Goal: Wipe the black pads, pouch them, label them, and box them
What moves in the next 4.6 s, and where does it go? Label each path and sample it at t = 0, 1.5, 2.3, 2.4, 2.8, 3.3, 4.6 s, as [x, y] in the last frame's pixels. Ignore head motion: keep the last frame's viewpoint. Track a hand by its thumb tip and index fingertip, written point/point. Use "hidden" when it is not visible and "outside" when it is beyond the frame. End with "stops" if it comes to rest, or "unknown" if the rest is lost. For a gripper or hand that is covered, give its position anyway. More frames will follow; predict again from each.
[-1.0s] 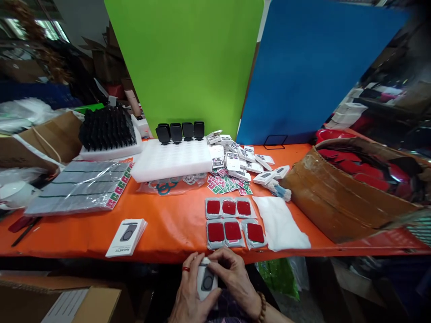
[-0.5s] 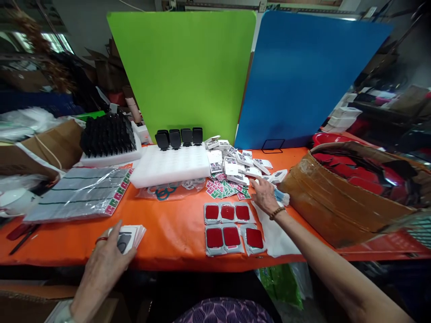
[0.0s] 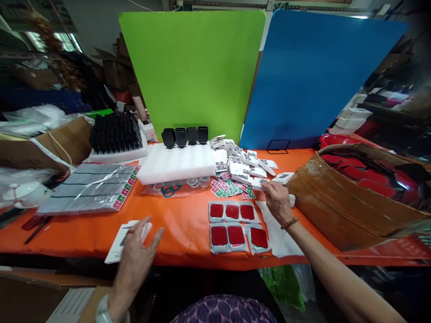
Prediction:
white product box: [261, 184] [181, 269] [199, 285] [198, 288] [209, 309] [209, 304] outside
red pad in clear pouch: [217, 211] [213, 202] [202, 242] [202, 244] [209, 271] hidden hidden
left hand: [163, 228]/[155, 219] [175, 252]/[191, 254] [186, 259]/[211, 267] [187, 262]/[213, 271] [209, 294]/[218, 274] [207, 313]/[200, 279] [202, 295]/[201, 294]
right hand: [265, 191]/[260, 187] [212, 201]/[212, 197] [200, 237]/[205, 236] [199, 241]/[204, 240] [208, 272]/[205, 262] [213, 303]/[203, 291] [208, 295]/[209, 298]

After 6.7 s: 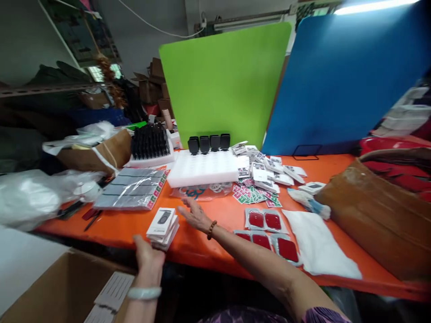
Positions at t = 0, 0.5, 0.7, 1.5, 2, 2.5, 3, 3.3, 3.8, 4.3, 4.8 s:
white product box: [260, 173] [259, 169] [261, 168] [238, 290] [219, 285] [222, 285] [242, 307] [239, 307] [238, 301] [240, 310] [240, 314]
red pad in clear pouch: [242, 237] [242, 237] [242, 237] [242, 237] [243, 245] [241, 241] [241, 271] [235, 280] hidden hidden hidden
left hand: [139, 232]/[151, 224] [191, 241]/[185, 238] [206, 239]/[198, 236] [247, 311]/[247, 303] [225, 276]/[228, 269] [229, 280]/[231, 277] [247, 317]/[255, 293] [245, 318]/[252, 293] [232, 305]/[224, 277] [233, 290]/[230, 294] [233, 289]/[229, 283]
right hand: [181, 206]/[182, 201] [262, 182]/[257, 172] [264, 175]/[259, 174] [242, 253]/[240, 252] [244, 253]/[235, 234] [238, 236]/[240, 228] [237, 269]/[232, 261] [234, 282]/[230, 273] [240, 297]/[236, 274] [241, 291]/[243, 296] [240, 287]/[240, 287]

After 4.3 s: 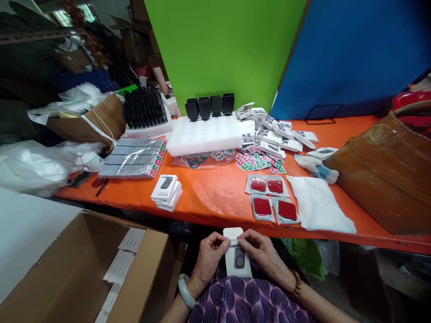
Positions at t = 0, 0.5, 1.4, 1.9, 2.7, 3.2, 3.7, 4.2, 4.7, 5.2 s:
white product box: [237, 256] [238, 258] [238, 260] [236, 244] [194, 192] [191, 196] stops
white product box: [324, 153] [324, 153] [324, 153] [324, 153] [318, 147] [323, 144] [287, 169] [232, 206] [226, 217] [223, 216]
red pad in clear pouch: [258, 185] [258, 185] [258, 185] [258, 185] [258, 185] [258, 185] [258, 185] [258, 185] [254, 182] [249, 179]
left hand: [231, 242]/[229, 244] [232, 240]/[228, 236] [232, 246]/[230, 248] [233, 238]/[231, 227] [197, 193]/[194, 184] [204, 196]/[200, 187] [226, 198]/[220, 191] [225, 196]/[234, 197] [221, 207]/[230, 209] [218, 203]/[226, 207]
right hand: [238, 242]/[241, 246] [238, 239]/[238, 239] [233, 237]/[241, 242] [235, 228]/[235, 230] [304, 153]/[308, 148] [301, 144]/[304, 140] unknown

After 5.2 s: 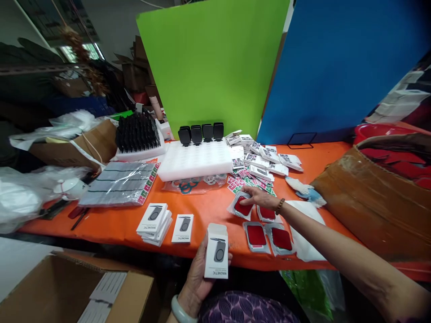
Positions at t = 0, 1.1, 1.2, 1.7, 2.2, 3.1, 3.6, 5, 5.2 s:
white product box: [217, 252] [230, 272] [228, 269] [228, 273] [239, 297] [238, 304] [237, 307] [185, 220] [185, 221]
red pad in clear pouch: [242, 206] [233, 234] [229, 233] [227, 244] hidden hidden hidden hidden hidden
left hand: [211, 236]/[221, 240] [218, 244]/[238, 257] [215, 244]/[235, 256] [213, 251]/[234, 255] [230, 276]/[241, 269] [229, 279]/[226, 284] [229, 288]/[227, 285] [190, 223]/[183, 209] [190, 223]/[184, 211]
right hand: [239, 203]/[242, 199] [228, 234]/[223, 222] [226, 232]/[223, 220] [224, 244]/[229, 236] [235, 284]/[232, 274] [238, 277]/[242, 282] [237, 286]/[236, 289] [255, 180]/[258, 174] [255, 170]/[264, 168]

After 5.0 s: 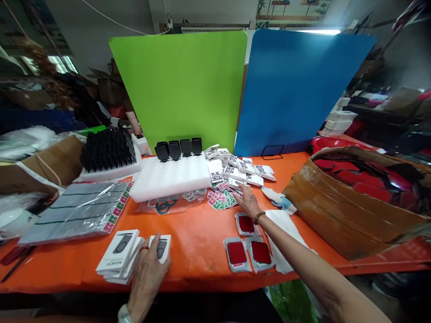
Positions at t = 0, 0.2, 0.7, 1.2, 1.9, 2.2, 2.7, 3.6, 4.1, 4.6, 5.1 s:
white product box: [160, 248] [160, 249] [157, 258] stops
white product box: [236, 184] [235, 183] [234, 188] [207, 304] [202, 306] [206, 313] outside outside outside outside outside
red pad in clear pouch: [236, 253] [236, 253] [236, 253] [236, 253] [237, 259] [224, 253] [220, 287] hidden hidden hidden hidden
left hand: [165, 251]/[158, 234] [166, 251]/[160, 237] [183, 249]/[178, 241] [202, 276]/[219, 287] [195, 278]/[213, 290] [198, 286]/[220, 292] outside/[233, 309] outside/[210, 305] outside/[210, 312] [210, 312]/[207, 314] [213, 322]/outside
right hand: [233, 195]/[236, 188] [233, 184]/[242, 181] [240, 188]/[242, 182] [229, 265]/[218, 242] [231, 257]/[234, 245] [224, 248]/[229, 237] [216, 286]/[215, 276] outside/[216, 322] [224, 322]/[224, 305] [219, 310]/[225, 310] [221, 322]/outside

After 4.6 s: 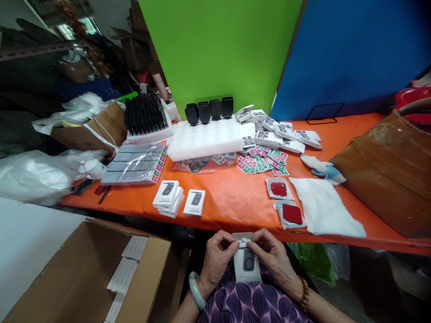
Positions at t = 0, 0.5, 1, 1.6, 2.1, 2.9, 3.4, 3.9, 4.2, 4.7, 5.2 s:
white product box: [246, 261] [246, 266] [245, 264] [244, 251] [197, 198] [194, 200] stops
white product box: hidden hidden hidden [268, 135] [268, 135] [240, 184] [231, 225] [233, 238] [240, 253] [244, 262] [247, 262]
red pad in clear pouch: [278, 188] [278, 188] [278, 188] [278, 188] [278, 188] [278, 188] [278, 188] [276, 186] [267, 196] [253, 225] [252, 232]
left hand: [239, 243]/[236, 244] [242, 249]/[240, 250] [239, 242]/[237, 246] [244, 245]/[241, 230] [201, 201]/[195, 187] [225, 193]/[220, 185] [221, 207]/[239, 219] [235, 225]/[239, 223] [248, 243]/[241, 231] [254, 257]/[257, 245] [257, 265]/[260, 247]
right hand: [248, 243]/[251, 244] [249, 251]/[247, 254] [243, 241]/[250, 248] [243, 235]/[245, 236] [246, 153]/[247, 151] [240, 197]/[244, 179] [276, 189]/[270, 178] [273, 186]/[274, 179] [267, 193]/[267, 188] [251, 223]/[250, 212] [250, 232]/[244, 222]

